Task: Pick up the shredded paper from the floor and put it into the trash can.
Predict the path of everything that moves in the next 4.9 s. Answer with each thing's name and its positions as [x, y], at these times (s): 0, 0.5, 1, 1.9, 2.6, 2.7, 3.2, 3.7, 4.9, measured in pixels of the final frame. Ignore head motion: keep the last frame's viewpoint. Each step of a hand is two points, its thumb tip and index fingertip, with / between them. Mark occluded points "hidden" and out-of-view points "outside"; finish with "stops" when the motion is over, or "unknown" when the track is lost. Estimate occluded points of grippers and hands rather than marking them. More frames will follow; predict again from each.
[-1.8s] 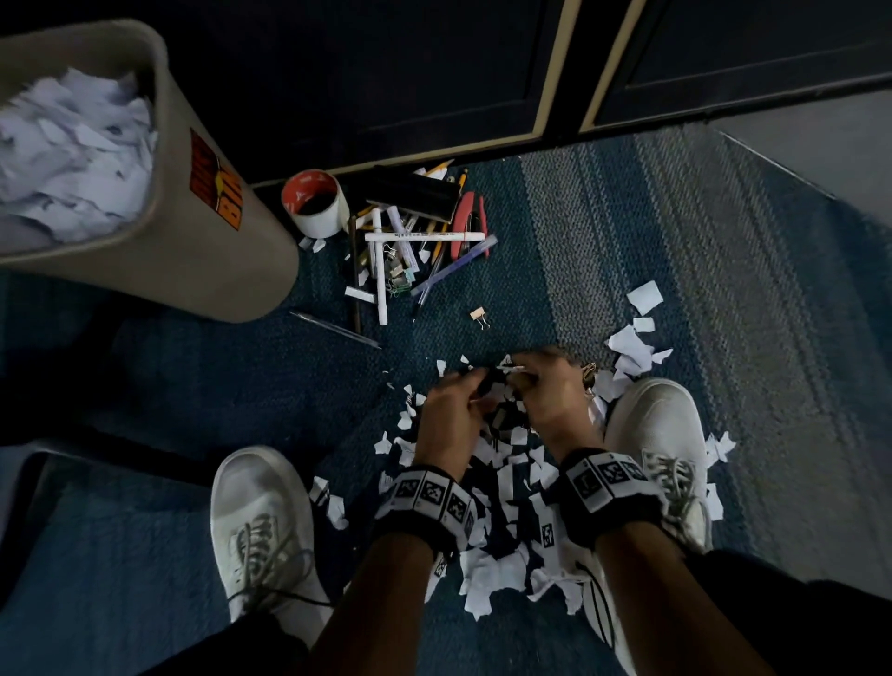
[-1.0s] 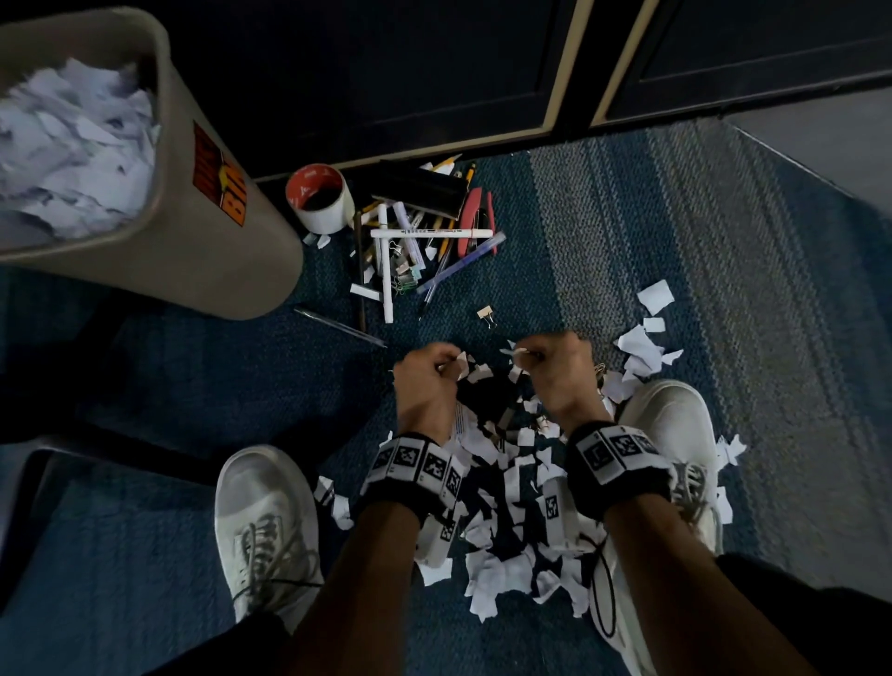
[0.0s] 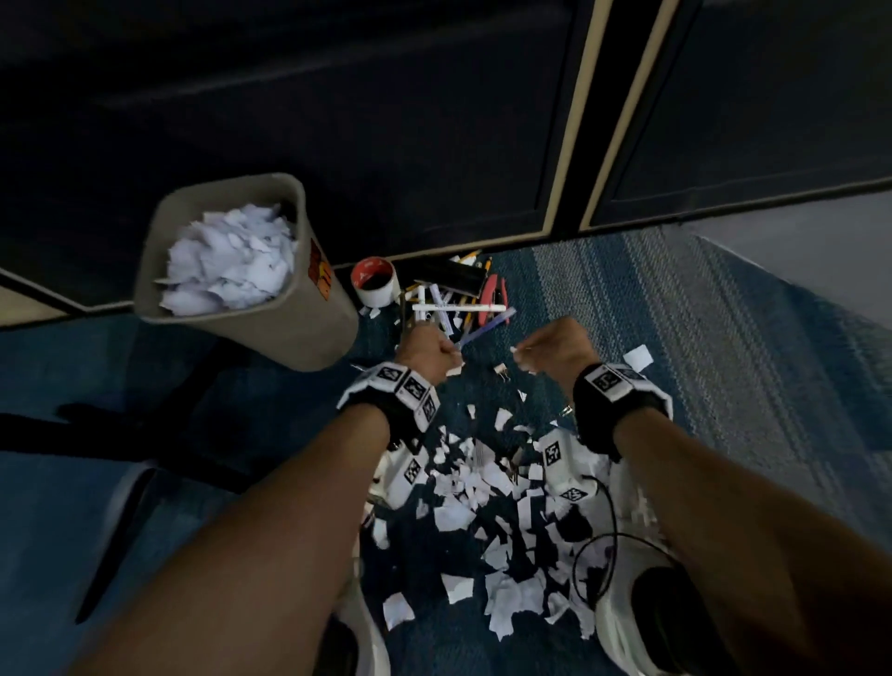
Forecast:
handful of white paper scraps: [454, 368] [246, 238] hidden hidden hidden hidden hidden hidden hidden
handful of white paper scraps: [521, 358] [318, 228] hidden hidden hidden hidden hidden hidden hidden
handful of white paper scraps: hidden hidden hidden hidden hidden hidden [453, 494] [429, 466] [382, 351]
handful of white paper scraps: hidden hidden hidden hidden [476, 472] [476, 472] [467, 498] [472, 454] [439, 352]
left hand: [456, 356]/[453, 357] [244, 242]/[246, 243] [174, 244]/[181, 229] [228, 264]/[232, 249] [459, 506]/[437, 447] [461, 536]/[440, 448] [462, 513]/[459, 481] [420, 462]/[435, 450] [378, 351]/[385, 355]
right hand: [516, 357]/[520, 355] [301, 226]/[301, 221] [259, 221]/[271, 217] [305, 220]/[269, 225] [511, 488]/[513, 470] [494, 487]/[493, 434] [468, 499]/[459, 476] [489, 467]/[475, 454] [434, 362]/[446, 355]

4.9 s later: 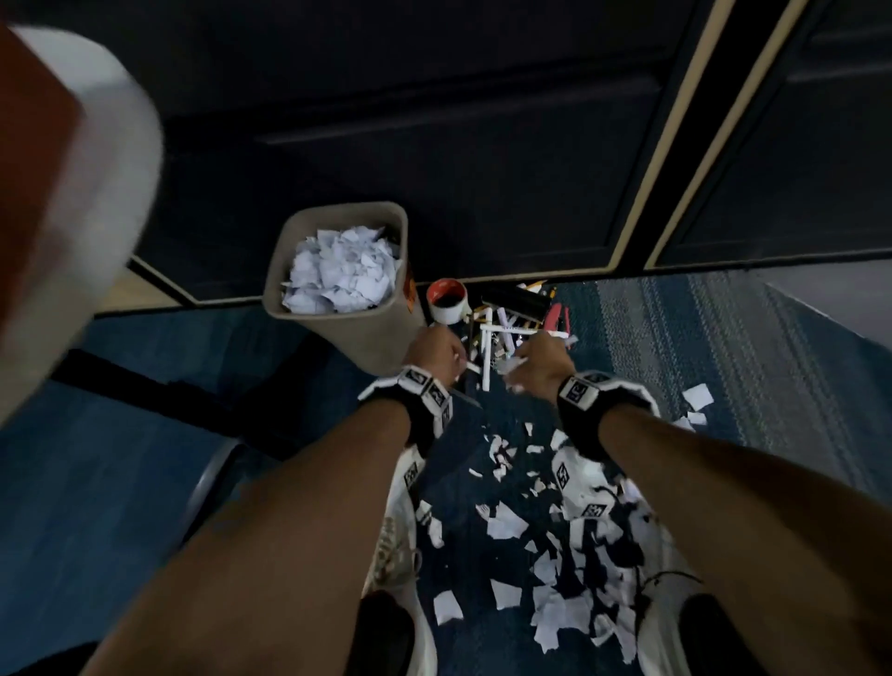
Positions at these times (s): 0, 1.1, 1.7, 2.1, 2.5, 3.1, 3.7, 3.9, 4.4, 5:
handful of white paper scraps: [511, 368] [353, 230] hidden hidden hidden hidden hidden hidden hidden hidden
handful of white paper scraps: hidden hidden [508, 524] [508, 524] [514, 510] [510, 456] [494, 468] [501, 463] [475, 480] [486, 472]
handful of white paper scraps: hidden hidden hidden hidden [567, 473] [559, 440] [529, 446] [527, 441] [527, 430] [511, 458]
left hand: [458, 361]/[463, 365] [300, 258]/[310, 239] [475, 474]/[478, 486] [521, 535]/[477, 488] [509, 495]/[508, 502] [508, 455]/[507, 448] [507, 467]/[499, 453] [509, 470]/[512, 469] [481, 477]/[479, 475] [485, 473]/[494, 473]
right hand: [505, 376]/[516, 371] [400, 214]/[379, 208] [550, 498]/[548, 504] [561, 528]/[570, 497] [562, 470]/[561, 472] [564, 446]/[559, 446] [537, 457]/[535, 453] [543, 457]/[540, 463] [522, 438]/[531, 427] [514, 467]/[510, 451]

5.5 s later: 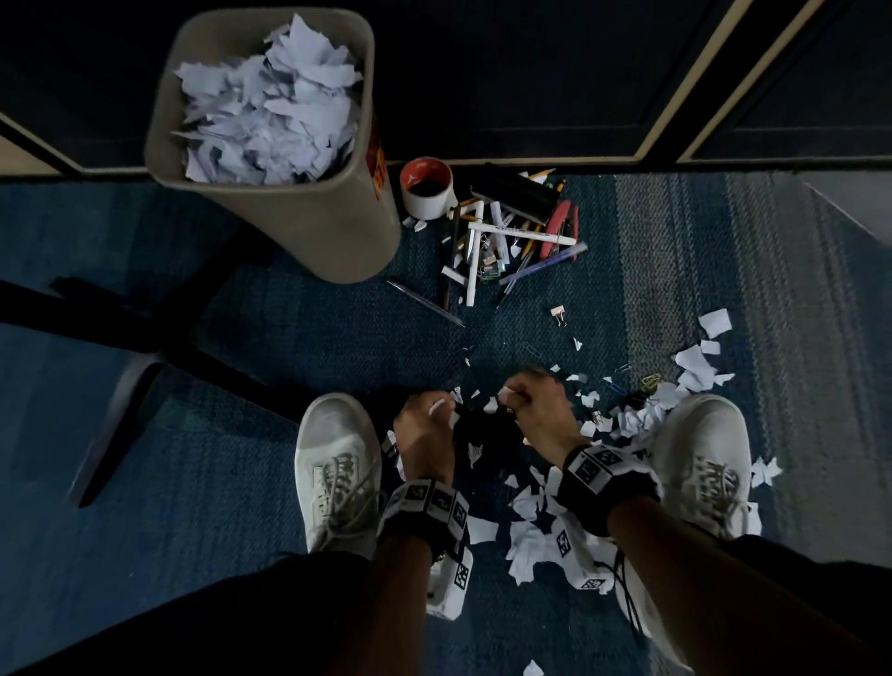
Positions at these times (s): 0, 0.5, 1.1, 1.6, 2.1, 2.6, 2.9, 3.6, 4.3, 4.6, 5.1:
handful of white paper scraps: [440, 408] [460, 408] [473, 405] [468, 380] [399, 147] [231, 17] hidden hidden hidden hidden hidden
handful of white paper scraps: [505, 396] [494, 408] [505, 386] [519, 359] [457, 65] [301, 37] hidden hidden hidden hidden hidden
left hand: [451, 396]/[455, 410] [459, 398]/[462, 410] [473, 404]/[484, 407] [465, 375]/[473, 383] [390, 114]/[384, 131] [194, 5]/[218, 9] outside [506, 340]/[504, 354] [488, 550]/[468, 487] [471, 541]/[479, 525] [538, 592]/[533, 500]
right hand: [516, 399]/[521, 410] [489, 415]/[498, 429] [508, 395]/[509, 401] [516, 364]/[540, 371] [450, 79]/[460, 67] [284, 32]/[285, 24] [342, 24]/[302, 4] [516, 388]/[540, 403] [523, 566]/[538, 488] [531, 558]/[525, 532] [546, 514]/[568, 496]

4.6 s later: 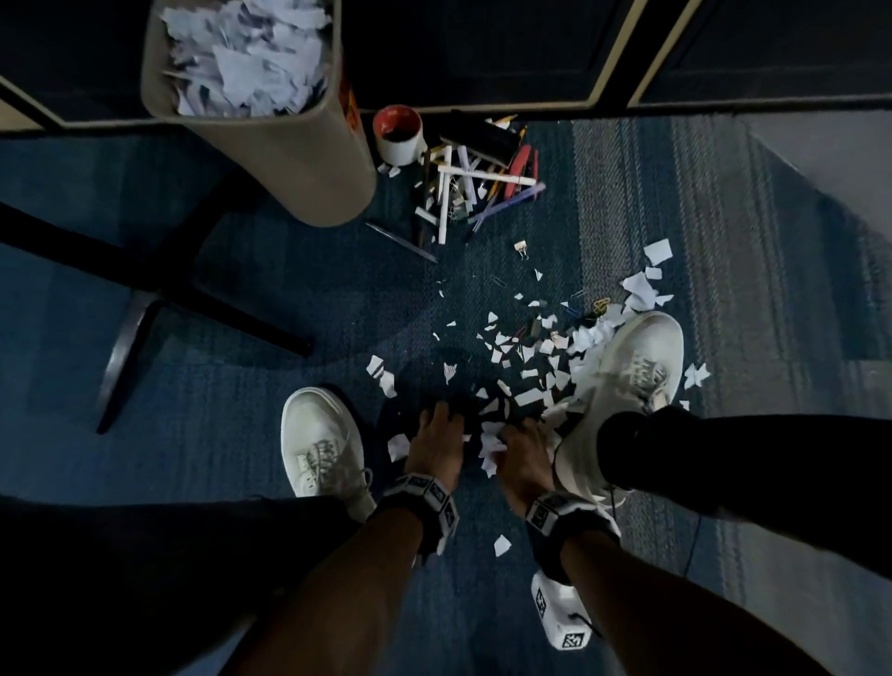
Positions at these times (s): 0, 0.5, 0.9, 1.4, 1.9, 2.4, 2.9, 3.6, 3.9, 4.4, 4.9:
handful of white paper scraps: hidden hidden hidden hidden [499, 390] [500, 387] [500, 440] [490, 406] [444, 259] [221, 17] [181, 5]
handful of white paper scraps: hidden hidden hidden [577, 368] [570, 357] [526, 387] [531, 431] [528, 410] [538, 297] outside outside
left hand: [447, 443]/[454, 431] [504, 478]/[499, 406] [495, 444]/[503, 438] [532, 422]/[510, 361] [499, 389]/[505, 378] [512, 415]/[512, 402] [493, 448]/[502, 424] [491, 407]/[492, 407] [455, 280]/[450, 270] [232, 20]/[240, 7] [162, 27]/outside
right hand: [499, 455]/[494, 436] [510, 416]/[530, 402] [566, 395]/[615, 354] [591, 377]/[576, 369] [581, 363]/[576, 353] [534, 411]/[539, 400] [513, 457]/[543, 418] [526, 421]/[526, 419] [551, 290]/[554, 297] [337, 14]/outside outside

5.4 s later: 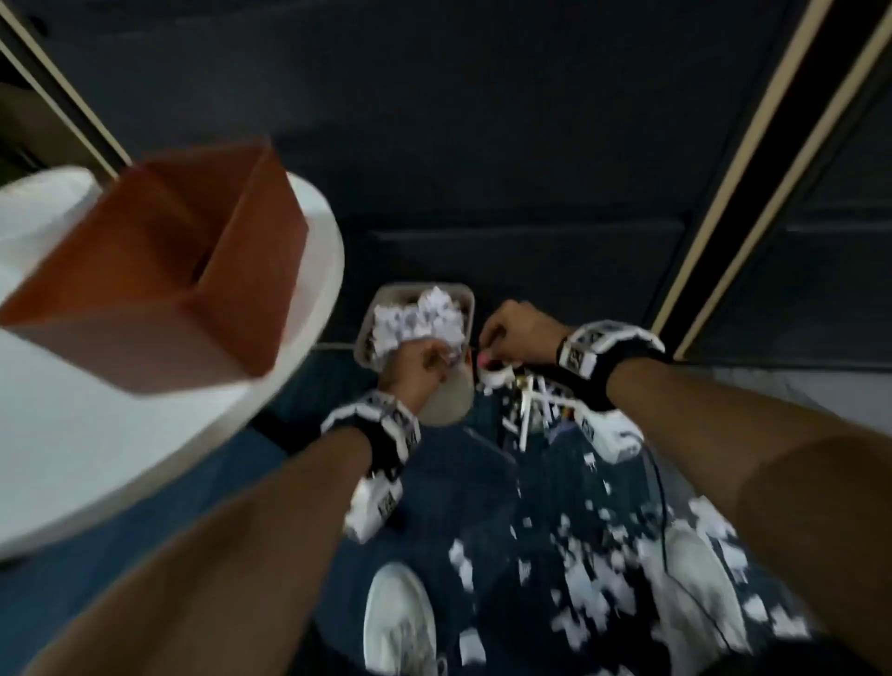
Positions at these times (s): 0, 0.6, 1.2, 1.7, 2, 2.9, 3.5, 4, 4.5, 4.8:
small bunch of white paper scraps: hidden [459, 548] [470, 567] [477, 546] [508, 528] [457, 557] [455, 559] [458, 562] [459, 568] [450, 454]
small bunch of white paper scraps: hidden hidden [520, 568] [530, 518] [527, 510] [520, 488] [520, 477] [531, 484] [524, 522] [532, 491]
left hand: [446, 360]/[452, 361] [467, 562]/[454, 539] [461, 571]/[470, 578] [483, 549]/[484, 543] [514, 526]/[519, 526] [455, 560]/[452, 545] [450, 566]/[452, 560] [455, 578]/[456, 546] [456, 569]/[461, 567] [448, 455]/[451, 468]
right hand: [495, 357]/[488, 355] [535, 566]/[540, 567] [529, 578]/[527, 577] [535, 524]/[531, 512] [537, 523]/[529, 522] [524, 496]/[517, 494] [523, 479]/[520, 472] [533, 491]/[529, 496] [541, 535]/[533, 535] [544, 493]/[539, 501]

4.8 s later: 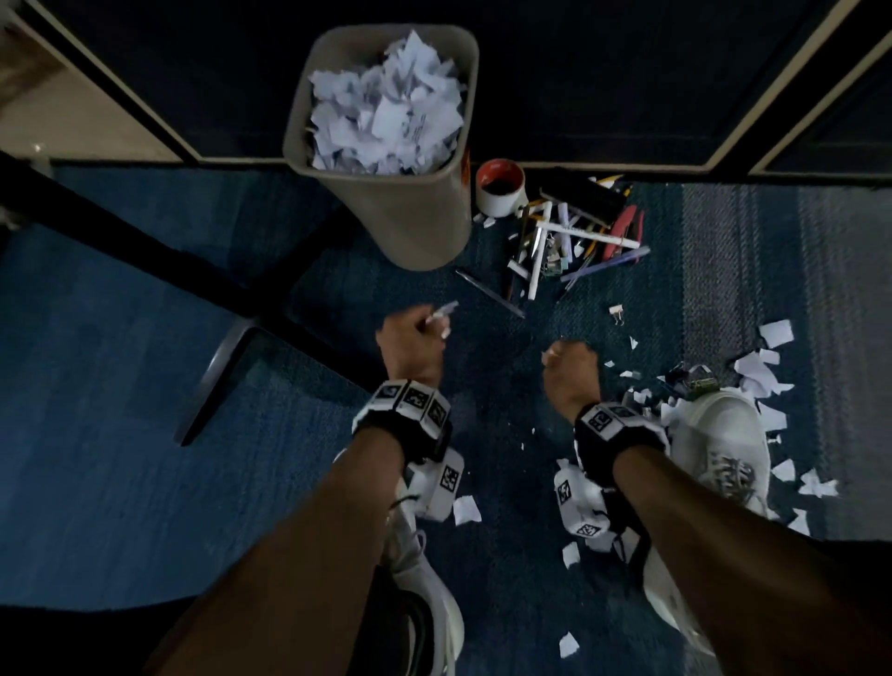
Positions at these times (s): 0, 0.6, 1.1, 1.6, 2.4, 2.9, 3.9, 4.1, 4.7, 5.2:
small bunch of white paper scraps: [442, 315] [366, 65] hidden hidden hidden hidden hidden hidden hidden hidden
small bunch of white paper scraps: [545, 357] [426, 69] hidden hidden hidden hidden hidden hidden hidden hidden
few white paper scraps: hidden hidden hidden hidden [568, 556] [572, 557] [585, 515] [584, 519] [570, 484] [575, 480]
few white paper scraps: hidden hidden hidden hidden [602, 549] [566, 645] [626, 547] [625, 546] [601, 546] [599, 534]
left hand: [439, 316]/[442, 333] [350, 80]/[362, 34] [515, 295]/[528, 302] [493, 519]/[471, 469] [568, 565]/[569, 544] [569, 562]/[570, 564] [578, 522]/[592, 492] [589, 525]/[591, 529] [567, 496]/[576, 483] [568, 488]/[577, 499]
right hand: [559, 359]/[555, 369] [432, 86]/[428, 66] [619, 213]/[608, 227] [581, 515]/[601, 498] [591, 573]/[590, 576] [550, 638]/[566, 666] [616, 554]/[627, 544] [634, 548]/[631, 542] [611, 550]/[611, 540] [605, 541]/[595, 532]

